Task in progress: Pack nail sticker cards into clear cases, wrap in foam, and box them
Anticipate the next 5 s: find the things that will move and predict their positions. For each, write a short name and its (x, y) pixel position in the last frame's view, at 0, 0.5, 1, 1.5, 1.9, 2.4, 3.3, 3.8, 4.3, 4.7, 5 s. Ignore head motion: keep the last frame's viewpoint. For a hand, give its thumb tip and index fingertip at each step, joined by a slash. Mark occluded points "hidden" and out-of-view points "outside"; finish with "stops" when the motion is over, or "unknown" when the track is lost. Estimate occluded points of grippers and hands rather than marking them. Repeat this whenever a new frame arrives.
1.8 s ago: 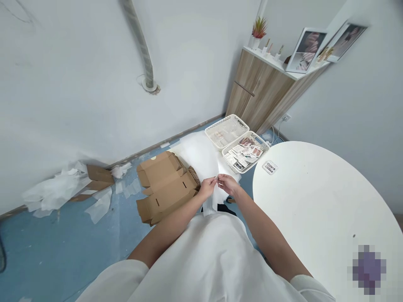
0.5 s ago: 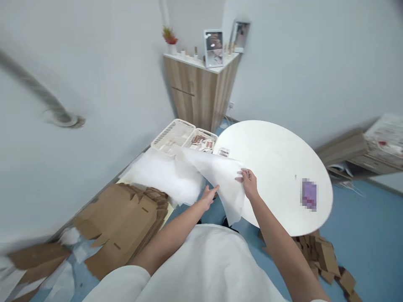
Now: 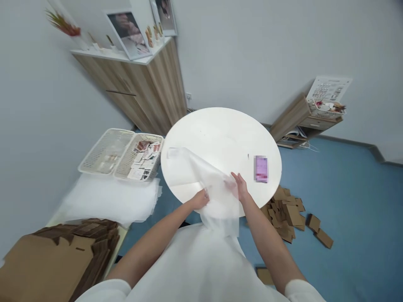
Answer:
white foam sheet: (211, 185) (220, 180) (219, 170) (219, 164) stops
clear case with nail stickers: (173, 153) (173, 153) (173, 153) (173, 153) (173, 153) (173, 153) (180, 157) (214, 178) (216, 180) stops
left hand: (207, 199)/(211, 187) (206, 189)/(207, 188) (205, 183)/(203, 173) (206, 184)/(203, 171) (211, 187)/(207, 175) (202, 183)/(198, 171) (174, 166)/(177, 158) (204, 185)/(210, 179) (208, 193)/(211, 183) (204, 207)/(207, 195) (198, 196)/(202, 196)
right hand: (236, 173)/(228, 173) (238, 159)/(236, 154) (232, 149)/(230, 143) (228, 161)/(231, 152) (221, 181)/(221, 170) (219, 174)/(221, 165) (180, 168)/(184, 159) (218, 191)/(217, 181) (221, 198)/(220, 187) (218, 200)/(216, 200) (219, 199)/(217, 200)

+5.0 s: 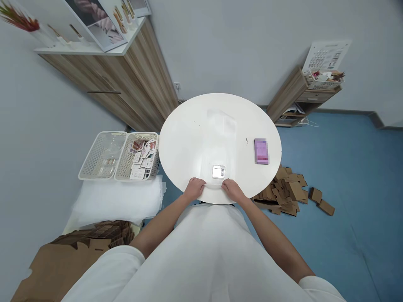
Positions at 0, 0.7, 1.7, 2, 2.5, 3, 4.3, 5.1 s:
white foam sheet: (219, 153) (218, 154) (219, 151) (215, 159) (215, 160) (215, 159) (215, 162) (213, 163)
clear case with nail stickers: (219, 171) (219, 171) (216, 176) (214, 186) hidden hidden hidden hidden
left hand: (203, 186)/(208, 186) (201, 181)/(202, 183) (211, 186)/(215, 175) (209, 192)/(211, 185) (208, 186)/(210, 182) (200, 175)/(199, 178) (204, 175)/(204, 176) (207, 180)/(207, 167)
right hand: (224, 186)/(222, 188) (232, 183)/(230, 185) (221, 185)/(220, 179) (219, 193)/(218, 186) (219, 184)/(219, 184) (225, 175)/(223, 175) (220, 177)/(219, 175) (220, 180)/(218, 171)

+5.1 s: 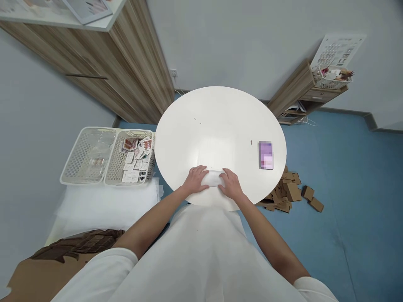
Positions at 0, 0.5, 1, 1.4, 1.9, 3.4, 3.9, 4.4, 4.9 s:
white foam sheet: (214, 166) (216, 172) (216, 174) (214, 173) (215, 173) (211, 173) (214, 173) stops
left hand: (208, 185)/(209, 171) (210, 190)/(212, 180) (207, 189)/(207, 184) (200, 179)/(195, 183) (208, 190)/(211, 175) (196, 176)/(195, 175) (211, 191)/(216, 180) (210, 190)/(217, 179) (217, 197)/(223, 183)
right hand: (222, 185)/(220, 176) (220, 192)/(219, 183) (221, 189)/(220, 186) (229, 178)/(229, 177) (222, 190)/(221, 178) (226, 174)/(227, 171) (227, 179)/(234, 170) (226, 179)/(229, 174) (227, 182)/(227, 182)

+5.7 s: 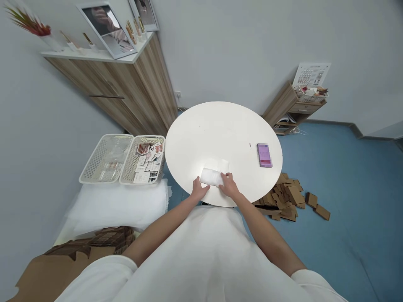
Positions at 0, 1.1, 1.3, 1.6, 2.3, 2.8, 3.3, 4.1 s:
white foam sheet: (213, 175) (217, 176) (217, 178) (218, 178) (215, 184) (219, 184) (221, 179) (220, 178)
left hand: (208, 185)/(199, 177) (219, 194)/(220, 189) (215, 188)/(217, 184) (217, 188)/(219, 181) (217, 198)/(217, 183) (216, 192)/(218, 188) (215, 182)/(213, 180) (214, 181)/(210, 177)
right hand: (221, 186)/(221, 174) (219, 182)/(219, 179) (219, 182)/(219, 178) (223, 188)/(221, 177) (222, 198)/(217, 185) (225, 193)/(222, 190) (227, 179)/(227, 172) (226, 192)/(224, 179)

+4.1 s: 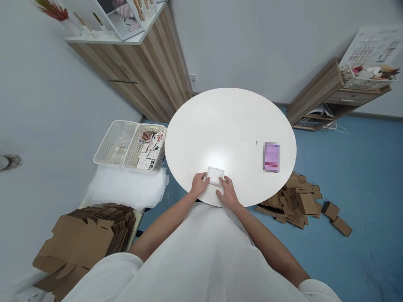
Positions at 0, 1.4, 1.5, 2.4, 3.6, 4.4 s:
white foam sheet: (215, 176) (180, 141) stops
left hand: (208, 178)/(206, 173) (176, 153)/(174, 144) (176, 153)/(174, 144) (178, 164)/(172, 153) (118, 222)/(112, 213) (114, 248)/(104, 244)
right hand: (218, 191)/(219, 178) (179, 153)/(186, 142) (178, 154)/(185, 141) (179, 167)/(188, 151) (144, 206)/(141, 202) (109, 223)/(106, 220)

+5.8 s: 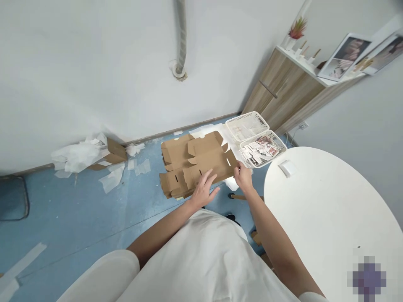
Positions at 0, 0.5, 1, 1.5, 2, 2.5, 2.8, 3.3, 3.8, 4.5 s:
brown cardboard box blank: (210, 161) (293, 189) (317, 226) (314, 219) (316, 217) (314, 216) (314, 214) (311, 214) (307, 219) (297, 218)
left hand: (218, 188)/(217, 175) (260, 189)/(252, 177) (289, 214)/(287, 212) (285, 205)/(284, 202) (283, 216)/(289, 205) (283, 215)/(294, 215) (289, 216)/(304, 209) (288, 219)/(310, 207) (281, 223)/(301, 214) (272, 205)/(273, 195)
right hand: (238, 167)/(235, 162) (318, 220)/(309, 213) (332, 261)/(318, 256) (327, 260)/(316, 253) (321, 255)/(323, 256) (333, 233)/(334, 230) (331, 229)/(326, 223) (328, 230)/(321, 222) (297, 237)/(317, 229) (282, 235)/(302, 227)

